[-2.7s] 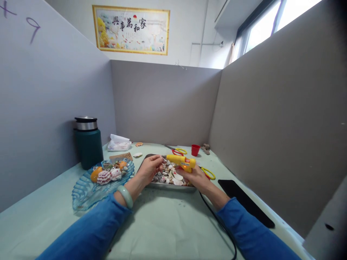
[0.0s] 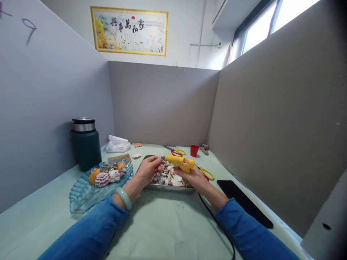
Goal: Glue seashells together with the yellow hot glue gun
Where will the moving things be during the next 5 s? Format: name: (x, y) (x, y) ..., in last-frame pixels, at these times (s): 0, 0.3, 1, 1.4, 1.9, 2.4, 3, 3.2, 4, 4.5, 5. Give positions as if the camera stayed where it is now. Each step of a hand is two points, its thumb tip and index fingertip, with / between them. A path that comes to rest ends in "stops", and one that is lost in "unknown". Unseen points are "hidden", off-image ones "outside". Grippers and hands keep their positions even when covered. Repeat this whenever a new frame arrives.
yellow hot glue gun: (181, 162) (181, 163) (181, 163) (181, 163) (185, 165) (177, 174) stops
small white seashell piece: (162, 160) (160, 157) (160, 158) (161, 158) (161, 158) (171, 165) (173, 170) stops
left hand: (164, 159)/(163, 160) (162, 157)/(161, 156) (162, 157)/(161, 157) (163, 159)/(163, 160) (163, 158)/(163, 160) (172, 165)/(173, 165) (174, 171)/(178, 169) (174, 171)/(178, 170) (169, 166)/(170, 167) (173, 167)/(173, 169) (172, 167)/(172, 168)
right hand: (176, 171)/(176, 171) (176, 171)/(175, 169) (175, 171)/(175, 170) (175, 171)/(176, 171) (185, 174)/(188, 167) (178, 167)/(174, 161) (175, 174)/(169, 166) (175, 173)/(170, 166) (180, 168)/(179, 169) (179, 165)/(177, 166) (177, 165)/(174, 165)

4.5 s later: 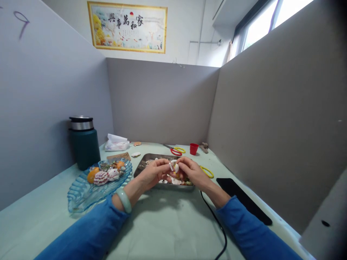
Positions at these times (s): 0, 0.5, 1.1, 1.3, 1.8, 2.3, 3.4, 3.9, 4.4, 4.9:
right hand: (178, 163)/(177, 164) (177, 164)/(174, 163) (177, 166)/(175, 162) (175, 168)/(174, 163) (174, 169)/(174, 164) (177, 165)/(174, 164) (174, 168)/(175, 166) (175, 169)/(175, 167) stops

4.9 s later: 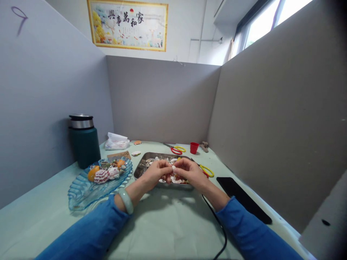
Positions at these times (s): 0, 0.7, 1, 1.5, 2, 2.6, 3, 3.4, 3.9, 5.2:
left hand: (176, 169)/(172, 171) (172, 163)/(171, 166) (174, 164)/(172, 166) (174, 165)/(174, 160) (176, 165)/(177, 160) (177, 165)/(178, 162) (177, 164)/(178, 162) (176, 167)/(178, 164) (175, 168)/(176, 168) (176, 167)/(176, 166)
right hand: (174, 169)/(175, 168) (175, 169)/(174, 160) (174, 168)/(172, 162) (173, 169)/(172, 163) (175, 165)/(173, 164) (178, 163)/(175, 164) (178, 163)/(176, 162) (178, 166)/(176, 165) (178, 167)/(176, 169) (182, 166)/(178, 166)

